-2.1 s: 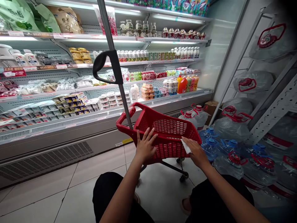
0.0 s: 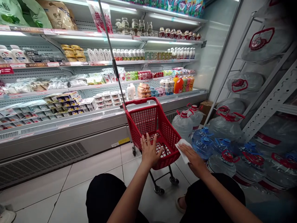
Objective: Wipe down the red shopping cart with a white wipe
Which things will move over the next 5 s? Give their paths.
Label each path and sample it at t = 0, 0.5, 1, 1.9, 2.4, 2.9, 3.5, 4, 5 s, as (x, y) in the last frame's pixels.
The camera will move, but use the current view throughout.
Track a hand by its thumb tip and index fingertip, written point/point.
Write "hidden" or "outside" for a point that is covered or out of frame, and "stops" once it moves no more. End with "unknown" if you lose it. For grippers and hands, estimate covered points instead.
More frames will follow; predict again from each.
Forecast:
white wipe: (183, 150) (177, 157) (179, 156) (166, 160) (159, 150) (156, 157) (162, 143) (183, 126) (172, 133)
left hand: (161, 148)/(156, 134) (155, 146)/(148, 133) (155, 153)/(149, 137) (144, 145)/(138, 135) (146, 149)/(139, 138) (156, 151)/(148, 138) (149, 152)/(148, 141) (143, 150)/(145, 140) (149, 150)/(148, 140)
right hand: (192, 161)/(179, 145) (187, 165)/(171, 152) (185, 163)/(173, 151) (174, 165)/(160, 155) (167, 152)/(154, 145) (161, 159)/(148, 151) (169, 145)/(158, 137) (186, 131)/(179, 120) (176, 139)/(168, 128)

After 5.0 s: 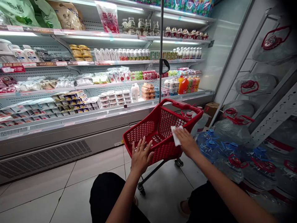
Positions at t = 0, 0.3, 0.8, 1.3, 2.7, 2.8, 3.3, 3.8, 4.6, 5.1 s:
red shopping cart: (162, 133) (163, 133) (163, 132) hidden (168, 134) (170, 133) (183, 136) (183, 136) (178, 139) (176, 138)
white wipe: (176, 134) (156, 150) (172, 142) (174, 141) (177, 146) (179, 150) (193, 175) (177, 170) (186, 176) (193, 174)
right hand: (181, 141)/(173, 129) (158, 156)/(149, 147) (177, 147)/(168, 136) (180, 145)/(170, 134) (179, 156)/(170, 144) (180, 164)/(173, 150) (194, 184)/(186, 162) (176, 178)/(172, 160) (186, 186)/(178, 166) (195, 178)/(185, 164)

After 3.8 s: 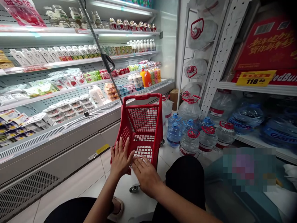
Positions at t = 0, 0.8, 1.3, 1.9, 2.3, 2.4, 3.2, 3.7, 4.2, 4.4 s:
red shopping cart: (141, 133) (133, 139) (133, 137) (126, 137) (125, 137) (127, 136) (125, 139) (117, 143) (114, 146) (114, 145)
white wipe: (136, 168) (142, 172) (148, 167) (150, 154) (139, 169) (148, 163) (145, 158) (152, 141) (110, 153) (113, 152)
left hand: (132, 150)/(128, 139) (131, 157)/(125, 144) (130, 161)/(128, 148) (135, 158)/(129, 146) (132, 157)/(129, 144) (131, 154)/(130, 142) (134, 160)/(136, 147) (99, 151)/(100, 140) (103, 159)/(101, 143) (99, 161)/(99, 145)
right hand: (136, 177)/(130, 161) (145, 180)/(133, 166) (151, 169)/(140, 161) (149, 165)/(140, 154) (140, 174)/(131, 163) (147, 167)/(141, 156) (146, 161)/(140, 149) (153, 144)/(148, 136) (113, 156)/(108, 144) (116, 155)/(109, 144)

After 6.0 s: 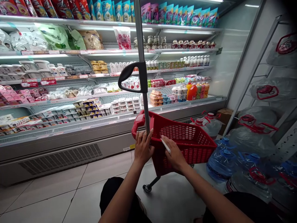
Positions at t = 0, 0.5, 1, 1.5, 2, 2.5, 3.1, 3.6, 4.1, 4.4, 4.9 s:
red shopping cart: (172, 141) (172, 141) (173, 141) (173, 141) (172, 140) (168, 143) (161, 143) (165, 142) (164, 144) (163, 143) (161, 144)
white wipe: (166, 146) (169, 144) (198, 148) (165, 145) (206, 150) (196, 175) (197, 167) (202, 151) (197, 161) (183, 142) (193, 161)
left hand: (150, 145)/(153, 130) (152, 146)/(155, 130) (148, 144)/(152, 129) (151, 144)/(154, 129) (148, 139)/(147, 127) (167, 149)/(156, 138) (182, 169)/(173, 151) (189, 178)/(182, 158) (186, 184)/(186, 168) (190, 191)/(189, 172) (184, 169)/(177, 153)
right hand: (168, 150)/(162, 137) (172, 149)/(167, 136) (199, 152)/(193, 141) (168, 149)/(163, 136) (206, 152)/(200, 145) (195, 181)/(190, 163) (198, 171)/(188, 159) (206, 161)/(201, 146) (198, 169)/(196, 155) (184, 147)/(181, 138) (193, 168)/(190, 155)

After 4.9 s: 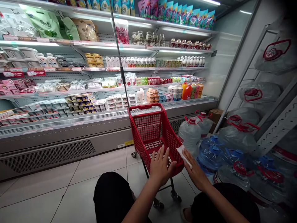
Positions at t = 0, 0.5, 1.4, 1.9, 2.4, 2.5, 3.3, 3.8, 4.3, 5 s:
red shopping cart: (155, 140) (153, 139) (154, 141) (158, 140) (164, 139) (166, 138) (173, 140) (178, 138) (179, 135) (179, 134)
white wipe: (184, 156) (182, 155) (171, 167) (169, 167) (181, 140) (181, 143) (178, 148) (180, 145) (173, 145) (178, 143)
left hand: (176, 163)/(170, 148) (188, 179)/(178, 158) (161, 168)/(160, 152) (157, 165)/(157, 149) (166, 159)/(157, 143) (173, 165)/(164, 147) (156, 150)/(148, 139) (160, 141)/(153, 133) (162, 140)/(157, 133) (164, 140)/(160, 133)
right hand: (184, 162)/(182, 150) (183, 162)/(176, 152) (178, 172)/(166, 164) (174, 173)/(163, 163) (183, 149)/(177, 139) (181, 152)/(176, 141) (180, 155)/(175, 143) (185, 150)/(176, 140) (178, 150)/(171, 138) (181, 148)/(176, 136)

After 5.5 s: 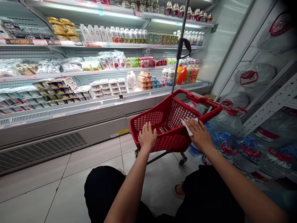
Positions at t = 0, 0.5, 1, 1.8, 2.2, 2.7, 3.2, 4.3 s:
red shopping cart: (172, 123) (172, 123) (171, 121) (167, 119) (166, 119) (168, 121) (165, 124) (164, 122)
white wipe: (188, 126) (170, 135) (178, 125) (176, 125) (173, 139) (182, 133) (177, 139) (176, 146)
left hand: (155, 129)/(150, 122) (157, 131)/(154, 121) (154, 137)/(154, 126) (160, 144)/(160, 126) (171, 148)/(169, 127) (165, 151)/(167, 129) (174, 153)/(170, 130) (176, 140)/(171, 125)
right hand: (188, 132)/(184, 120) (174, 140)/(167, 128) (177, 130)/(174, 120) (176, 132)/(172, 123) (175, 145)/(168, 135) (181, 139)/(179, 128) (176, 146)/(172, 134) (180, 154)/(175, 143)

